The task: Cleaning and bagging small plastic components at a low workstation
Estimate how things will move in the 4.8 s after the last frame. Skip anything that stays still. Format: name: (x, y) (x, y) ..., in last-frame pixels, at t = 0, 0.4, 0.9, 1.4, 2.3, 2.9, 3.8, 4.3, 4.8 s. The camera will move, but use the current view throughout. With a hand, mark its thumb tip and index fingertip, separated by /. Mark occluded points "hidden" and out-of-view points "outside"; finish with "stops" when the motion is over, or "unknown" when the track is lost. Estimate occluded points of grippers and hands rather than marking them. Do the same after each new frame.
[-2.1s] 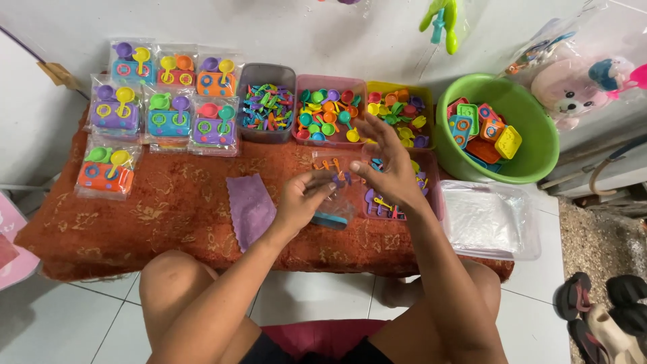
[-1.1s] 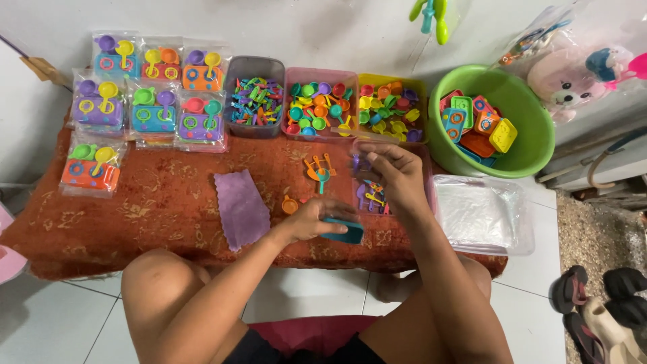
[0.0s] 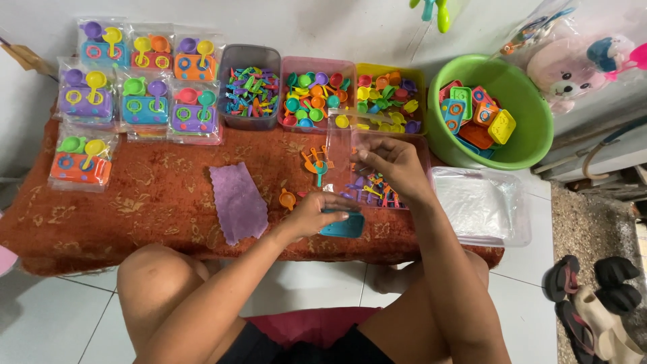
clear plastic bag: (352, 167) (355, 157) (325, 139) (337, 119) (319, 107) (311, 109) (260, 114) (284, 121) (317, 146)
blue toy stove: (342, 224) (343, 213) (337, 201) (333, 182) (321, 170) (320, 167) (276, 167) (284, 175) (307, 192)
purple toy utensils: (356, 167) (350, 170) (343, 178) (340, 168) (321, 161) (321, 164) hidden hidden hidden
red toy utensils: hidden hidden hidden (303, 199) (303, 199) (303, 199) (312, 176) (317, 164) (372, 137)
left hand: (347, 218)/(354, 203) (343, 209)/(350, 191) (336, 194)/(334, 194) (320, 178)/(329, 170) (319, 151)/(322, 157) (317, 161)/(316, 153) (261, 126)/(273, 120) (278, 133)/(286, 129) (311, 155)/(314, 151)
right hand: (362, 155)/(363, 152) (363, 152)/(362, 154) (346, 169)/(346, 161) (352, 157)/(353, 150) (339, 163)/(339, 154) (340, 162)/(338, 153) (304, 208)/(298, 200) (317, 186)/(319, 170) (377, 136)/(379, 138)

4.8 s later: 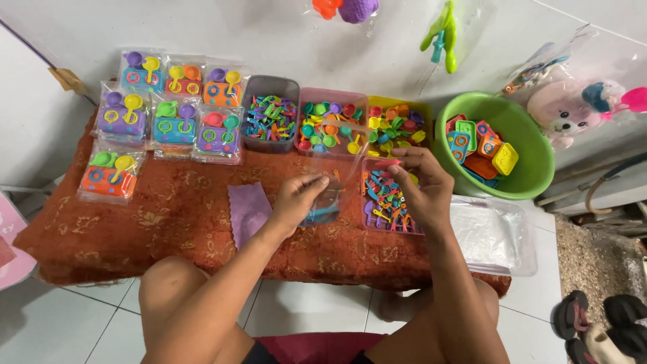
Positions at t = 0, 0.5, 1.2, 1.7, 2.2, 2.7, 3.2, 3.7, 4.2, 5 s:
clear plastic bag: (332, 172) (346, 192) (349, 191) (349, 189) (361, 185) (374, 185) (360, 169) (344, 158) stops
blue toy stove: (321, 214) (335, 232) (336, 232) (335, 231) (346, 229) (351, 233) (347, 223) (342, 214) (340, 210) (338, 207)
red toy utensils: (386, 164) (376, 155) (363, 160) (362, 171) (365, 178) (377, 181) (366, 196) (348, 194) (348, 192) (346, 206)
left hand: (326, 180)/(329, 176) (350, 202)/(352, 199) (354, 203)/(357, 199) (355, 201)/(357, 192) (356, 225)/(357, 213) (352, 237)/(362, 223) (347, 222)/(352, 211) (339, 212)/(343, 202) (338, 203)/(343, 194) (338, 203)/(343, 193)
right hand: (389, 164)/(391, 166) (375, 156)/(382, 157) (390, 153)/(393, 122) (360, 179)/(365, 170) (370, 177)/(370, 170) (385, 169)/(383, 156) (370, 183)/(368, 171) (361, 189)/(359, 184) stops

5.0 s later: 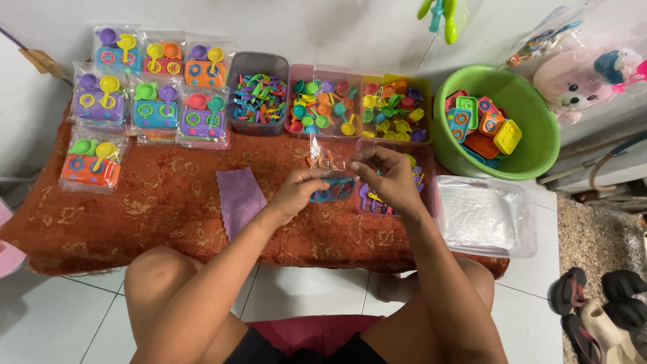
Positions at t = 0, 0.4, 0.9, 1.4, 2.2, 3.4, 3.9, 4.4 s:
clear plastic bag: (339, 136) (324, 142) (277, 120) (273, 117) (280, 124) (343, 186) stops
blue toy stove: (332, 189) (324, 191) (275, 162) (265, 160) (274, 171) (323, 219) (328, 220) (330, 221)
red toy utensils: (339, 188) hidden hidden hidden (278, 173) hidden hidden hidden
orange toy utensils: (321, 163) (321, 163) (321, 163) (305, 163) (317, 172) (363, 152) (359, 159) (367, 155)
left hand: (331, 184)/(337, 173) (316, 156)/(323, 143) (273, 129)/(279, 119) (261, 125)/(271, 115) (271, 131)/(280, 124) (337, 195)/(343, 188) (340, 200)/(345, 193) (342, 207)/(346, 196)
right hand: (352, 166)/(354, 159) (338, 176)/(338, 172) (326, 189)/(327, 182) (315, 162)/(312, 152) (331, 172)/(322, 166) (381, 156)/(383, 142) (375, 162)/(379, 150) (382, 158)/(386, 147)

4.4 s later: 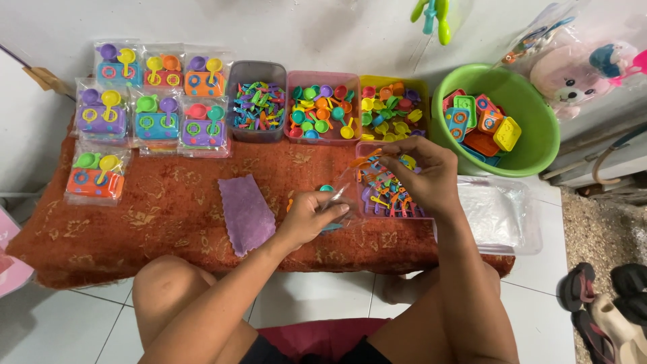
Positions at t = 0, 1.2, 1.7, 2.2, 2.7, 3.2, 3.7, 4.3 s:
clear plastic bag: (347, 189) (332, 181) (328, 175) (350, 163) (358, 162) (363, 171) stops
blue toy stove: (333, 225) (320, 219) (318, 208) (333, 206) (339, 216) (345, 227) (352, 232) (352, 229)
purple toy utensils: hidden hidden hidden hidden (328, 221) (335, 231) (342, 234) (342, 230)
red toy utensils: hidden hidden hidden hidden (346, 220) (354, 229) (362, 233) (362, 229)
orange toy utensils: (366, 159) (327, 175) (327, 165) (352, 151) (352, 155) (358, 162) (360, 168) (355, 173)
left hand: (344, 211)/(347, 200) (340, 189)/(339, 191) (333, 186)/(329, 184) (339, 220)/(346, 198) (335, 216)/(347, 199) (344, 224)/(357, 205) (355, 225)/(365, 206) (357, 218)/(364, 205)
right hand: (381, 161)/(384, 150) (347, 163)/(361, 120) (342, 159)/(336, 160) (368, 140)/(361, 136) (363, 145)/(358, 143) (370, 145)/(370, 139) (373, 138)/(370, 142) (366, 144)/(370, 146)

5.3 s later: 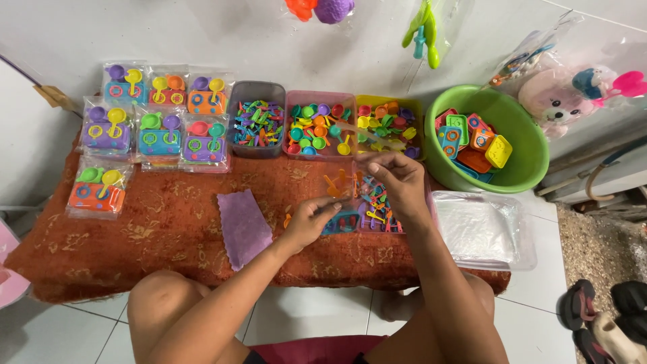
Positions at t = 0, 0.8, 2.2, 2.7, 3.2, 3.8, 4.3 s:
clear plastic bag: (352, 180) (352, 166) (350, 168) (354, 170) (359, 172) (356, 170) (347, 163)
left hand: (342, 206)/(348, 203) (337, 198)/(342, 197) (340, 198)/(333, 213) (343, 205)/(340, 216) (349, 198)/(351, 202) (343, 219)/(344, 203) (337, 207)/(334, 207)
right hand: (365, 164)/(366, 162) (359, 169)/(360, 167) (357, 172)/(360, 173) (346, 178)/(349, 177) (345, 187)/(350, 177) (353, 173)/(355, 170) (356, 178)/(356, 173)

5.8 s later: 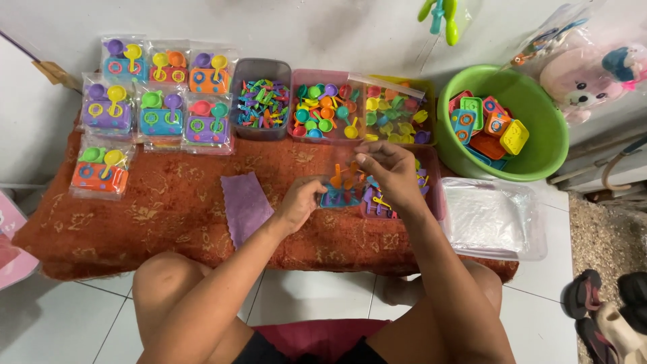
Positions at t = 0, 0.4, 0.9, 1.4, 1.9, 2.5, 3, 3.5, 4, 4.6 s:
clear plastic bag: (366, 142) (366, 143) (366, 143) (365, 143) (367, 144) (367, 142) (362, 138) (328, 156) (296, 159) (267, 155)
blue toy stove: (340, 196) (338, 197) (340, 196) (339, 191) (342, 197) (336, 189) (333, 187) (330, 197) (307, 194) (276, 189)
orange toy utensils: (345, 178) (342, 179) (343, 185) (341, 187) (343, 195) (336, 185) (335, 187) (330, 196) hidden hidden
left hand: (329, 186)/(338, 181) (331, 178)/(338, 178) (333, 182)/(341, 174) (343, 203)/(341, 174) (339, 200)/(343, 184) (339, 204)/(338, 174) (347, 203)/(339, 169) (315, 167)/(291, 143) (297, 158)/(301, 143) (270, 138)/(279, 132)
right hand: (354, 157)/(356, 148) (352, 158)/(355, 154) (351, 167)/(356, 156) (351, 167)/(355, 160) (337, 185)/(343, 161) (341, 167)/(348, 145) (354, 158)/(353, 149) (337, 171)/(335, 164) (304, 202)/(297, 179) (299, 218)/(299, 208)

